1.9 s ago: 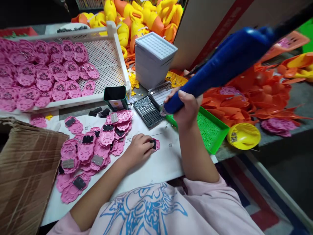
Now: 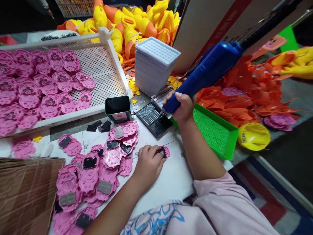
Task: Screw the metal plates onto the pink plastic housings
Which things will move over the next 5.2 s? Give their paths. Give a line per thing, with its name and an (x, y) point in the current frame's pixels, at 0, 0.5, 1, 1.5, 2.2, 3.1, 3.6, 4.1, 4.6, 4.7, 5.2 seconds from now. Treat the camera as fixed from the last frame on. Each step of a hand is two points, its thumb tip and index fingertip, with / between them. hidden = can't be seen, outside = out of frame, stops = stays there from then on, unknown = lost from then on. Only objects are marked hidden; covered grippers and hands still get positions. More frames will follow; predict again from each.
blue electric screwdriver: (204, 76) (202, 78) (201, 78) (253, 90) (229, 114) (230, 102) (209, 73) (207, 74) (209, 75) (206, 74) (230, 76)
pink plastic housing with black plate: (163, 153) (163, 153) (163, 153) (164, 152) (164, 152) (164, 153) (162, 154) (162, 154) (162, 159) stops
left hand: (163, 158)/(164, 156) (162, 158)/(164, 156) (162, 158)/(164, 156) (163, 157)/(164, 156) (165, 157)/(165, 156) (165, 159)/(164, 156) (160, 159)/(164, 151) (162, 159)/(163, 152) (161, 158)/(160, 149) stops
right hand: (176, 92)/(174, 98) (176, 92)/(174, 97) (174, 93)/(174, 96) (204, 115)/(196, 105) (195, 140)/(186, 125) (198, 120)/(193, 103) (180, 94)/(178, 96) (181, 93)/(177, 98) (181, 94)/(177, 98) (179, 94)/(176, 96) (196, 96)/(188, 92)

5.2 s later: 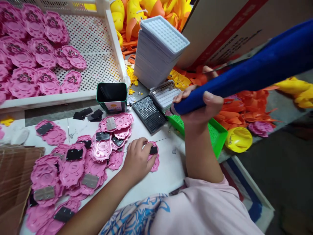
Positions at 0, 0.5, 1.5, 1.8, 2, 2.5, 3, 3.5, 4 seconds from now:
blue electric screwdriver: (247, 73) (235, 128) (225, 133) (231, 133) (247, 106) (218, 67) (217, 67) (255, 95) (225, 143)
right hand: (203, 91)/(193, 86) (201, 147)/(194, 133) (182, 154)/(174, 142) (188, 155)/(180, 133) (204, 125)/(197, 113) (182, 86)/(178, 92) (183, 85)/(176, 93) (215, 109)/(211, 96) (210, 159)/(196, 136)

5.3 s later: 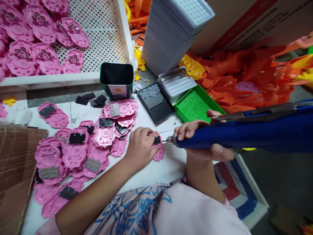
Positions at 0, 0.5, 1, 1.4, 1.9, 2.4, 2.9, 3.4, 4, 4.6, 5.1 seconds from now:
blue electric screwdriver: (245, 133) (246, 133) (294, 40) (262, 46) (261, 46) (259, 47) (255, 48) (276, 80) (245, 123) (235, 130) (267, 127)
pink plastic housing with black plate: (157, 146) (158, 146) (157, 143) (156, 142) (159, 141) (159, 141) (159, 141) (159, 140) (159, 141) stops
left hand: (160, 146)/(157, 133) (158, 144)/(156, 133) (162, 151)/(157, 132) (157, 149)/(156, 132) (154, 147)/(158, 135) (154, 147)/(159, 135) (156, 149)/(158, 134) (159, 148)/(155, 133) (158, 147)/(155, 134) (158, 148)/(156, 134) (162, 153)/(156, 137)
right hand: (218, 149)/(207, 138) (203, 152)/(205, 120) (219, 69)/(210, 70) (204, 72)/(197, 79) (203, 73)/(198, 78) (201, 75)/(205, 62) (198, 76)/(199, 73) (241, 97)/(237, 85) (209, 135)/(202, 123) (190, 144)/(181, 131) (245, 137)/(216, 126)

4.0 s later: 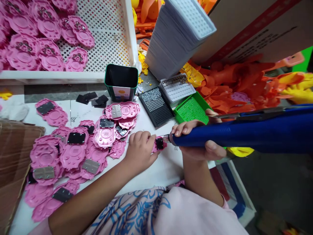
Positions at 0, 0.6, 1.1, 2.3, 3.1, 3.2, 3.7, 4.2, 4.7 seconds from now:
blue electric screwdriver: (245, 133) (236, 138) (264, 137) (256, 131) (255, 131) (253, 131) (258, 129) (231, 129) (212, 134)
pink plastic housing with black plate: (158, 144) (158, 144) (158, 146) (123, 180) (146, 134) (146, 132) (145, 129) stops
left hand: (157, 150)/(155, 137) (157, 151)/(155, 137) (161, 156)/(155, 140) (124, 186)/(122, 175) (145, 138)/(149, 132) (145, 135)/(148, 131) (74, 60)/(78, 52) outside (64, 7)/outside
right hand: (210, 142)/(204, 130) (192, 149)/(184, 137) (244, 145)/(217, 134) (217, 140)/(213, 120) (221, 142)/(216, 121) (220, 142)/(216, 120) (226, 140)/(215, 122) (204, 138)/(197, 126) (199, 151)/(191, 124)

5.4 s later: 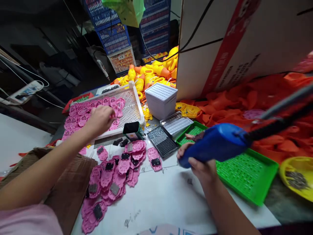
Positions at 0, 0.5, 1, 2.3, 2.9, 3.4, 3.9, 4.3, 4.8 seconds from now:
blue electric screwdriver: (214, 146) (212, 144) (214, 149) (213, 150) (205, 132) (211, 135) (204, 140) (202, 143) (197, 146)
pink plastic housing: (112, 116) (167, 197) (164, 187) (164, 187) (167, 183) (169, 184) (171, 187) (172, 190) (172, 192)
small black metal plate: hidden hidden hidden (128, 164) (159, 182) (167, 182) (170, 184) (172, 185) (172, 186)
left hand: (115, 119)/(114, 119) (157, 206)/(156, 209) (140, 178)/(141, 177) (127, 167)/(128, 165) (162, 185)/(165, 187) (163, 184)/(169, 186) (170, 191)/(171, 186) (170, 190)/(173, 186) (171, 192)/(173, 190)
right hand: (188, 157)/(186, 143) (189, 158)/(187, 140) (190, 162)/(186, 142) (190, 159)/(188, 149) (180, 148)/(180, 143) (187, 148)/(187, 143) (186, 149)/(186, 139) (189, 146)/(189, 143) (188, 146)/(190, 143)

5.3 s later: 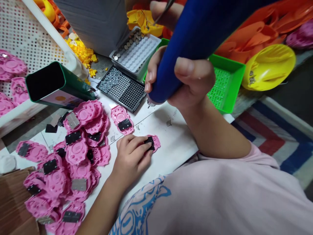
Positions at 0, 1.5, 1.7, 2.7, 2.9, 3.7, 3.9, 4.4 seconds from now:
blue electric screwdriver: (191, 39) outside hidden (165, 115) (167, 115) (165, 146) (162, 148) (164, 145)
pink plastic housing: (151, 144) (142, 143) stops
right hand: (173, 64)/(161, 72) outside/(117, 26) outside/(121, 17) (167, 141)/(155, 126) (173, 140)/(149, 100) unknown

